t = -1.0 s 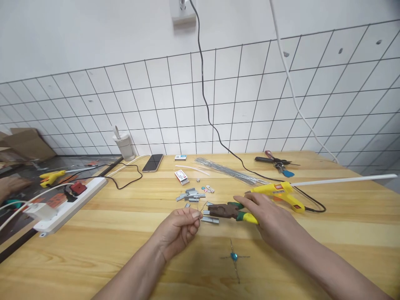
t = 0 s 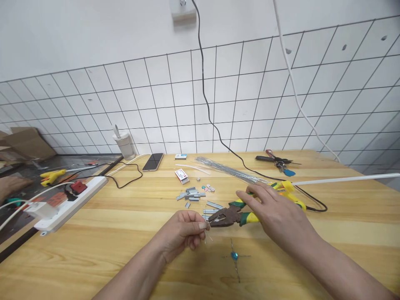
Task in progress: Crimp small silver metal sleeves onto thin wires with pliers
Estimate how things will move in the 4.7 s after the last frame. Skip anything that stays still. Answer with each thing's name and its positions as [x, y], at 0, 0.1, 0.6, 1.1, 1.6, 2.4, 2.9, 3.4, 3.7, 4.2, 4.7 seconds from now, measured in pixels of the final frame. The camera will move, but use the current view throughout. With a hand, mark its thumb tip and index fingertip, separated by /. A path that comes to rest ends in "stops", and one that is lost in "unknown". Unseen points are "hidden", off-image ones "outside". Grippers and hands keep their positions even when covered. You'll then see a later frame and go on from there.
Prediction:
pliers with yellow-green handles: [241, 213] [241, 213] [239, 213] [238, 215] [244, 204] [243, 208] [243, 214] [243, 214] [240, 214] [241, 215] [247, 205]
thin twisted wire piece: [207, 227] [207, 227] [204, 216] [200, 210] [202, 218] [205, 231] [207, 234] [208, 230] [204, 216] stops
left hand: [209, 225]/[206, 230] [209, 225]/[205, 230] [208, 216]/[203, 223] [204, 211]/[201, 218] [205, 218]/[201, 222] [205, 231]/[200, 235] [205, 234]/[204, 236] [206, 229]/[204, 233] [207, 219]/[203, 225] [208, 216]/[205, 223] [205, 212]/[204, 216]
right hand: [267, 204]/[241, 195] [266, 203]/[241, 195] [269, 212]/[246, 206] [269, 224]/[244, 217] [276, 203]/[244, 186] [268, 196]/[241, 186] [264, 197]/[241, 191] [268, 202]/[243, 197] [267, 212]/[242, 204] [269, 217]/[244, 211] [279, 203]/[251, 192]

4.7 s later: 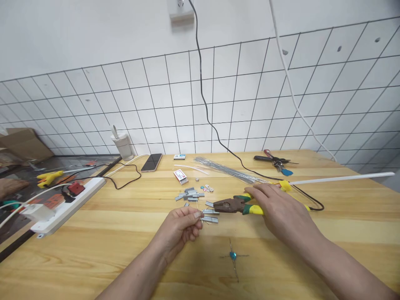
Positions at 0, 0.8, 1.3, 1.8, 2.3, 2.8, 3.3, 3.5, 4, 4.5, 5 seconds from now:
pliers with yellow-green handles: [245, 205] [248, 197] [242, 204] [240, 204] [238, 204] [244, 206] [245, 209] [244, 211] [242, 213] [243, 213] [242, 222]
thin twisted wire piece: [200, 214] [207, 222] [220, 231] [221, 234] [219, 230] [203, 219] [205, 221] [203, 221] [207, 225] [207, 224] [206, 217]
left hand: [203, 213]/[202, 217] [211, 219]/[206, 224] [220, 231]/[218, 235] [223, 236]/[220, 236] [221, 232]/[221, 232] [204, 217]/[203, 220] [207, 218]/[203, 223] [208, 217]/[203, 223] [211, 220]/[206, 226] [210, 220]/[206, 225] [204, 221]/[210, 222]
right hand: [276, 203]/[249, 192] [247, 209]/[244, 209] [232, 222]/[228, 220] [226, 222]/[223, 217] [225, 222]/[222, 215] [274, 208]/[246, 192] [277, 208]/[248, 193] [277, 210]/[246, 194] [273, 212]/[243, 194] [272, 212]/[246, 199] [272, 225]/[251, 223]

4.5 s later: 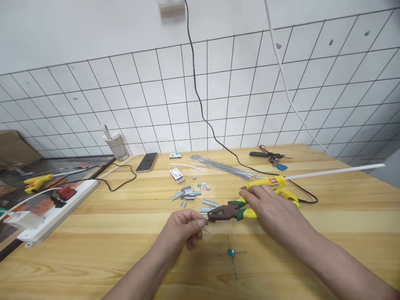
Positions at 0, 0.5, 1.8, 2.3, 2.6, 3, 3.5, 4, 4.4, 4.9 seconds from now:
pliers with yellow-green handles: [240, 210] [240, 219] [238, 208] [239, 209] [238, 218] [244, 201] [243, 203] [243, 209] [244, 214] [242, 213]
thin twisted wire piece: [204, 223] [203, 216] [200, 227] [200, 224] [200, 215] [195, 215] [199, 229] [202, 238] [203, 241] [203, 242]
left hand: [207, 219]/[203, 224] [201, 221]/[207, 221] [202, 225]/[202, 227] [206, 224]/[202, 226] [198, 220]/[204, 225] [203, 215]/[201, 219] [206, 227]/[206, 227] [205, 235]/[209, 237] [207, 239]/[210, 242] [205, 241]/[208, 244]
right hand: [269, 207]/[243, 196] [269, 220]/[248, 220] [262, 196]/[237, 186] [265, 200]/[241, 195] [265, 223]/[246, 222] [271, 204]/[245, 192] [272, 193]/[243, 183] [267, 193]/[240, 186] [261, 195]/[239, 192] [265, 201]/[235, 190]

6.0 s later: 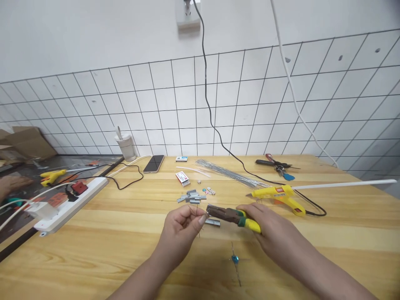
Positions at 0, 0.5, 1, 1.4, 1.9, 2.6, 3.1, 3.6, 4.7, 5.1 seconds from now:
pliers with yellow-green handles: [241, 218] [243, 213] [246, 215] [248, 219] [248, 226] [236, 218] [248, 209] [250, 214] [245, 215] [244, 215]
thin twisted wire piece: [200, 217] [202, 220] [207, 242] [211, 252] [213, 261] [198, 216] [200, 222] [202, 239] [204, 229] [204, 228]
left hand: [206, 216]/[205, 219] [209, 217]/[207, 221] [210, 236]/[207, 242] [213, 249]/[214, 253] [218, 262]/[226, 262] [206, 215]/[205, 218] [206, 218]/[208, 220] [207, 236]/[207, 238] [208, 228]/[208, 230] [208, 226]/[206, 227]
right hand: [265, 228]/[239, 213] [270, 219]/[244, 199] [265, 212]/[240, 192] [262, 207]/[241, 191] [253, 209]/[238, 197] [259, 224]/[235, 210] [270, 214]/[244, 192] [275, 213]/[244, 188] [266, 212]/[242, 197] [269, 216]/[241, 201]

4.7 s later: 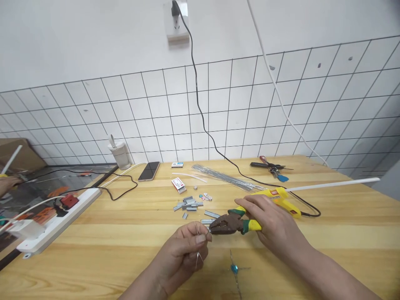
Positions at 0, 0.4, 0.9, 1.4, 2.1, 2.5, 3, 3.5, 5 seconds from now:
thin twisted wire piece: [201, 240] [200, 239] [196, 235] [204, 237] [205, 238] [205, 233] [202, 230] [197, 237] [201, 242]
left hand: [204, 239]/[204, 240] [204, 237]/[203, 238] [203, 232]/[202, 237] [209, 237]/[209, 242] [213, 237]/[209, 241] [207, 233]/[206, 242] [207, 230]/[205, 237] [205, 234]/[205, 239] [212, 240]/[206, 244]
right hand: [263, 217]/[238, 203] [266, 221]/[238, 207] [265, 216]/[240, 203] [276, 217]/[243, 200] [273, 214]/[245, 205] [270, 218]/[245, 212] [273, 225]/[246, 217] [277, 208]/[247, 193] [268, 208]/[245, 203]

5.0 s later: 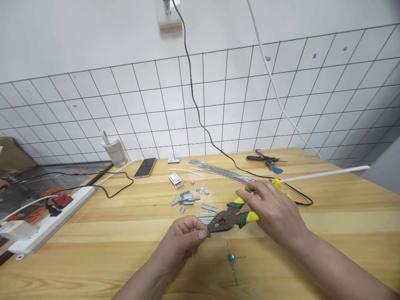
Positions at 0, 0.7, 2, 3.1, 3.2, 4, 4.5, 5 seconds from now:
thin twisted wire piece: [198, 234] [190, 227] [200, 247] [203, 246] [202, 244] [202, 244] [199, 235] [203, 226]
left hand: [208, 232]/[203, 236] [202, 220]/[200, 226] [206, 242]/[204, 245] [207, 241]/[201, 249] [207, 240]/[200, 249] [209, 235]/[202, 242] [208, 231]/[206, 238] [202, 231]/[203, 242]
right hand: [262, 199]/[240, 195] [268, 205]/[241, 190] [260, 194]/[242, 185] [257, 193]/[243, 184] [257, 193]/[242, 184] [255, 194]/[242, 188] [255, 195]/[241, 192] [260, 211]/[240, 206]

